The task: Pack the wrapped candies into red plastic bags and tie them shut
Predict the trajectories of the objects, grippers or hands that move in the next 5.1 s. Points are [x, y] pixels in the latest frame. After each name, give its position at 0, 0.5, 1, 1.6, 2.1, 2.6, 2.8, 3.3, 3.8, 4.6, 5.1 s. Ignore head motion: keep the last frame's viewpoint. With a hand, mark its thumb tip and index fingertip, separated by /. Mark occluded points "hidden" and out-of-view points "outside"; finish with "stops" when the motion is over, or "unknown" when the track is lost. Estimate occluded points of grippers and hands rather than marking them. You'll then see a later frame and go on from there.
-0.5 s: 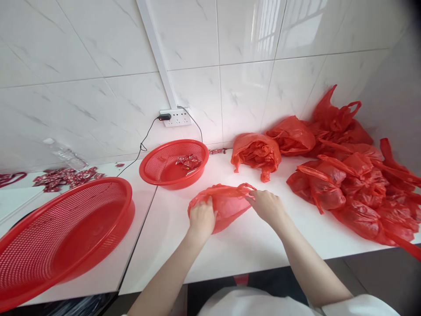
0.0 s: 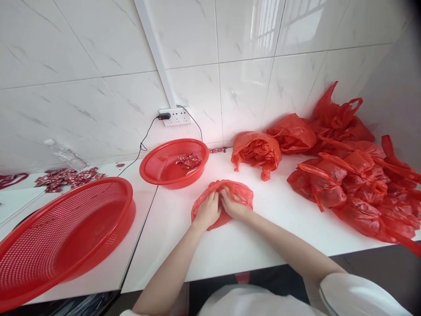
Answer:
red plastic bag: [222, 203] [217, 197] [219, 203] [216, 199] [213, 198] [209, 189] stops
red perforated basket: [174, 163] [174, 163] [174, 163] [174, 163] [175, 164] [181, 147] [191, 144] [213, 152] [220, 153] [202, 149] [194, 148]
long white and yellow wrapped candy: [191, 171] [191, 171] [191, 171] [191, 171] [196, 171] [202, 170] [204, 175] hidden hidden [225, 194] [228, 191]
left hand: [219, 203]/[219, 195] [208, 202]/[203, 193] [212, 222]/[216, 199] [222, 204]/[215, 187] [176, 176]/[188, 177] [192, 187]/[192, 184] [197, 188]/[200, 182] [212, 194]/[211, 191] [211, 193]/[212, 188] [197, 181]/[203, 178] [193, 181]/[198, 178]

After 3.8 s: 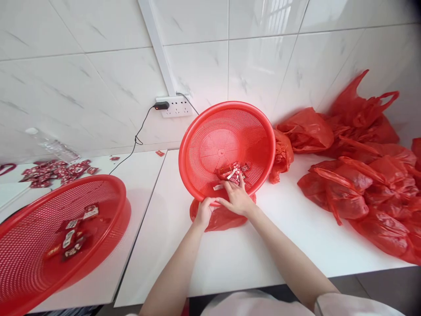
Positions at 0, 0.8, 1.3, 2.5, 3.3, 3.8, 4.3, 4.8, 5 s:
red perforated basket: [226, 153] [205, 147] [196, 144] [194, 144] [194, 145] stops
long white and yellow wrapped candy: hidden [229, 198] [233, 194] [231, 196] [228, 199] [236, 190] [238, 191] [239, 192] [238, 187]
left hand: [215, 197]/[215, 190] [199, 183]/[205, 180] [194, 182]/[201, 179] stops
right hand: [216, 199]/[216, 186] [233, 183]/[228, 189] [229, 186]/[224, 194] [227, 188]/[224, 197] [224, 192]/[219, 205] [226, 190]/[220, 197] [225, 193]/[221, 202] [230, 187]/[232, 204] [225, 189]/[233, 200]

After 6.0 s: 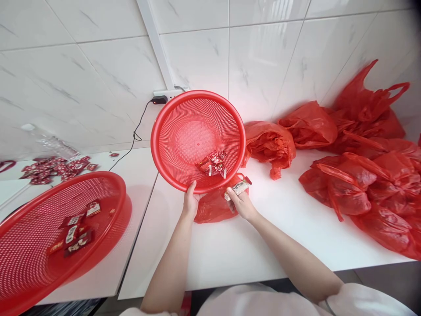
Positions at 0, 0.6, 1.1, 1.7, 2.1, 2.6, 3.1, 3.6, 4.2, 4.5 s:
long white and yellow wrapped candy: [238, 188] [233, 190] [231, 191] [229, 189] [230, 192] [222, 188] [227, 203] [235, 207] [229, 193] [232, 199]
right hand: [229, 187]/[231, 208] [227, 189]/[224, 201] [227, 186]/[219, 199] [224, 190]/[221, 193] [224, 191]/[223, 197] [233, 188]/[226, 185] [225, 188]/[222, 181] [227, 192]/[221, 184] [233, 179]/[223, 186] [230, 182]/[225, 189]

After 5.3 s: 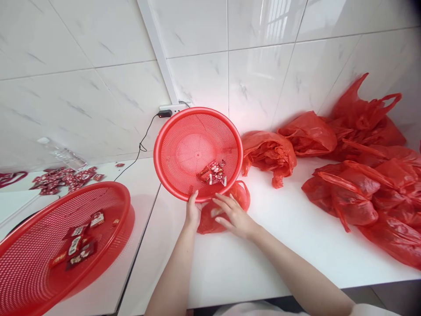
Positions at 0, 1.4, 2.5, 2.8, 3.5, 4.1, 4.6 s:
red perforated basket: [199, 154] [186, 150] [188, 150] [187, 151] [218, 150] [204, 152] [215, 151]
left hand: [199, 190]/[205, 188] [195, 195]/[196, 191] [196, 195]/[196, 194] [195, 195]/[196, 191] [209, 201]/[210, 195] [206, 198]/[208, 191] [209, 200]/[212, 194]
right hand: [219, 217]/[214, 198] [222, 199]/[222, 202] [222, 199]/[224, 196] [226, 192]/[224, 196] [213, 186]/[217, 168] [220, 185]/[214, 174] [229, 165]/[221, 166]

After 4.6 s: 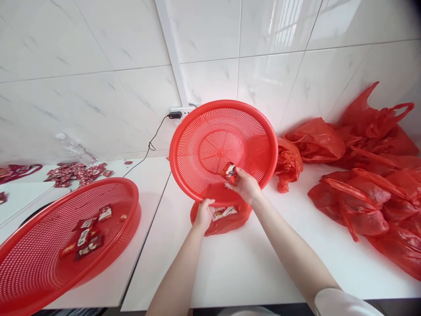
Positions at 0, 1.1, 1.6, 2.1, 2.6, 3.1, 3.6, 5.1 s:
red perforated basket: [223, 153] [202, 148] [180, 147] [227, 154] [225, 155] [213, 151] [190, 148] [212, 151]
small dark red wrapped candy: [231, 172] [222, 205] hidden hidden hidden hidden hidden hidden
red and gold candy packet: hidden [233, 183] [220, 220] stops
red dotted candy packet: hidden hidden [209, 167] [218, 176] [227, 186] [235, 173] [233, 180] hidden
left hand: [215, 200]/[218, 195] [204, 195]/[208, 189] [195, 193]/[196, 188] [220, 202]/[220, 191] [218, 201]/[220, 194] [211, 197]/[213, 192] [198, 194]/[199, 190] [206, 196]/[208, 192]
right hand: [236, 167]/[228, 168] [231, 176]/[225, 177] [222, 190]/[221, 182] [219, 196]/[222, 183] [230, 189]/[224, 188] [232, 177]/[229, 170] [229, 180]/[226, 178] [219, 204]/[212, 201]

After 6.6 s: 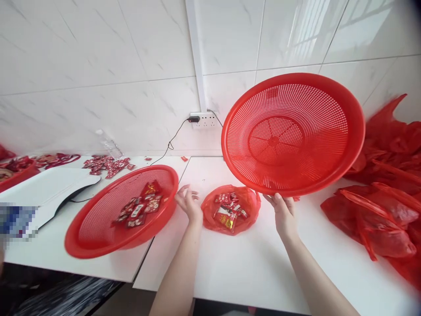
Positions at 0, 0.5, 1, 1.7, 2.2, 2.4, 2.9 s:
red plastic bag: [230, 210] [230, 210] [230, 210] [227, 211] [231, 202] [237, 205] [254, 221]
red perforated basket: [289, 136] [187, 142] [91, 248] [105, 223] stops
red perforated basket: [125, 211] hidden hidden [201, 165] stops
right hand: [278, 194]/[274, 191] [245, 199]/[233, 195] [137, 240]/[140, 253] [232, 195]/[229, 194] [258, 178]/[261, 186] [274, 167]/[269, 174] [284, 188]/[285, 189]

